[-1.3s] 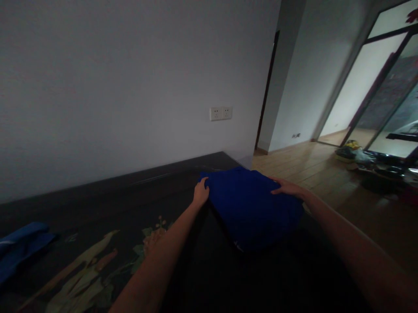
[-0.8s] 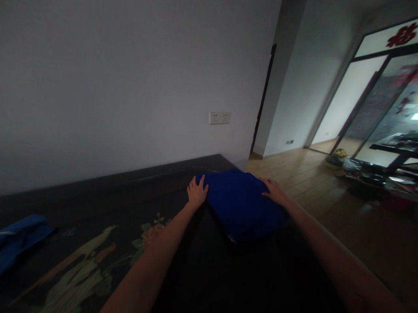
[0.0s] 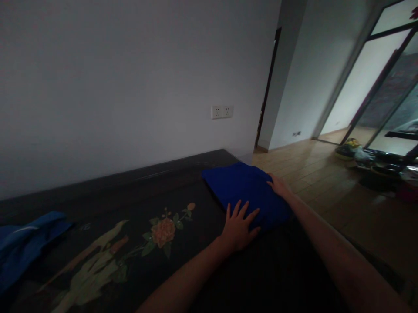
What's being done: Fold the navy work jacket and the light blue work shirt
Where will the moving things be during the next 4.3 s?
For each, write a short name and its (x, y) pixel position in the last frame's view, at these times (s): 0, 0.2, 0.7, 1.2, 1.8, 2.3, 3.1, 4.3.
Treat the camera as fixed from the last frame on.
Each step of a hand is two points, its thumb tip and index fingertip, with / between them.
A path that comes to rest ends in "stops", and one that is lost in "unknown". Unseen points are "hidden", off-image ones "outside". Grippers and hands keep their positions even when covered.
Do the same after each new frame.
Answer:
light blue work shirt: (25, 245) (25, 245) (25, 245) (25, 245) (25, 245) (25, 245) (25, 245) outside
left hand: (262, 230)/(259, 209) (262, 231)/(259, 211) (262, 235)/(262, 212) (262, 233)/(262, 212) (260, 234)/(259, 213) (261, 236)/(260, 212) (105, 312)/(124, 300) outside
right hand: (268, 181)/(267, 174) (266, 179)/(263, 171) (250, 182)/(250, 176) (261, 190)/(259, 181) (206, 183)/(210, 175) (204, 184)/(209, 178) (204, 257)/(201, 255) outside

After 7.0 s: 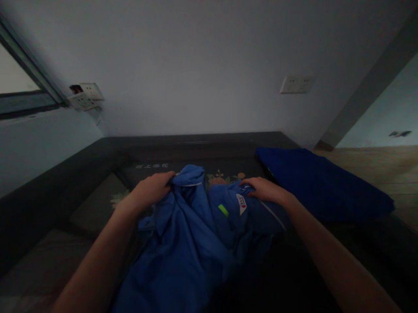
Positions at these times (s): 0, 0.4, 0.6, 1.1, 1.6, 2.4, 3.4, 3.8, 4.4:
light blue work shirt: (196, 235) (201, 228) (203, 230) (207, 228) (208, 233) (208, 227) (211, 282) (209, 238) (204, 225)
right hand: (249, 195)/(239, 186) (268, 190)/(260, 177) (258, 179)/(248, 170) (255, 179)/(249, 179) (265, 184)/(257, 173) (264, 188)/(261, 184) (312, 231)/(304, 233) (256, 165)/(255, 165) (232, 166)/(233, 158)

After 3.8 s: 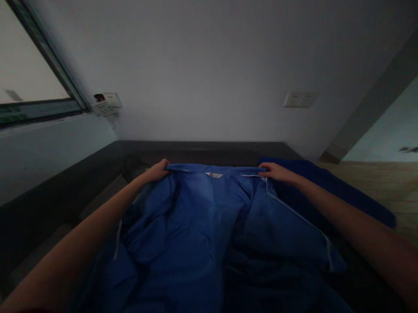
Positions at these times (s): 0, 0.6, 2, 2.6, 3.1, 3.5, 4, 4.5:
light blue work shirt: (212, 239) (208, 227) (200, 235) (199, 233) (201, 236) (222, 245) (219, 245) (217, 249)
right hand: (259, 174)/(258, 173) (236, 174)/(237, 166) (289, 298)/(277, 275) (328, 281)/(297, 257) (343, 278)/(322, 266) unknown

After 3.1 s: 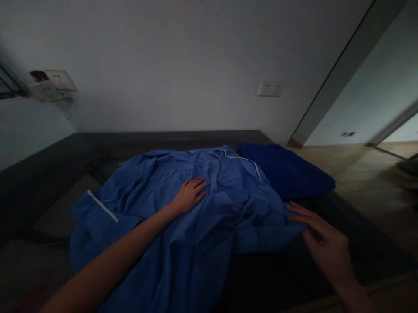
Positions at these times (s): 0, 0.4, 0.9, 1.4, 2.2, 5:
light blue work shirt: (186, 219) (207, 225) (204, 224) (203, 228) (196, 218) (192, 226)
left hand: (205, 193)/(210, 184) (206, 194)/(210, 185) (204, 194)/(209, 186) (137, 186)/(137, 178) (82, 199)/(80, 185) (66, 205)/(84, 191)

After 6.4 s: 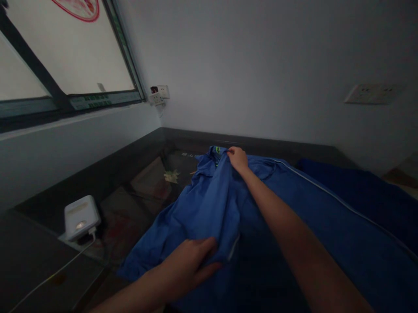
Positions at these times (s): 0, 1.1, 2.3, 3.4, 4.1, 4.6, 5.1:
light blue work shirt: (243, 228) (252, 237) (245, 211) (242, 219) (242, 225) stops
left hand: (218, 269)/(214, 265) (205, 290)/(212, 279) (218, 167)/(213, 163) (182, 159)/(183, 159) (153, 264)/(153, 246) (118, 253)/(129, 244) (126, 251)/(136, 238)
right hand: (228, 154)/(227, 152) (239, 160)/(237, 158) (233, 169)/(233, 166) (241, 168)/(240, 159) (233, 171)/(232, 166) (232, 168)/(232, 164) (196, 281)/(184, 259)

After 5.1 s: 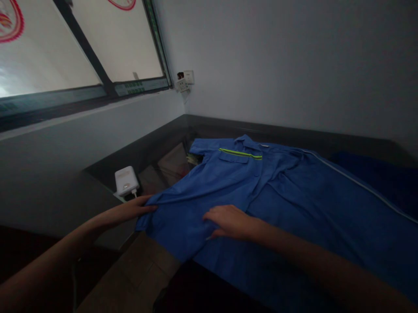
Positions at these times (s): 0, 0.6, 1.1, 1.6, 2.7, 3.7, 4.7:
light blue work shirt: (258, 207) (261, 214) (259, 213) (257, 214) hidden (267, 188) (262, 199)
left hand: (159, 207)/(166, 201) (163, 217)/(169, 214) (173, 208)/(180, 192) (169, 202)/(178, 185) unknown
right hand: (212, 241)/(203, 223) (261, 259)/(255, 272) (242, 275)/(227, 239) (250, 258)/(235, 225) (249, 188)/(248, 175) (251, 185)/(249, 176) (253, 183)/(253, 177)

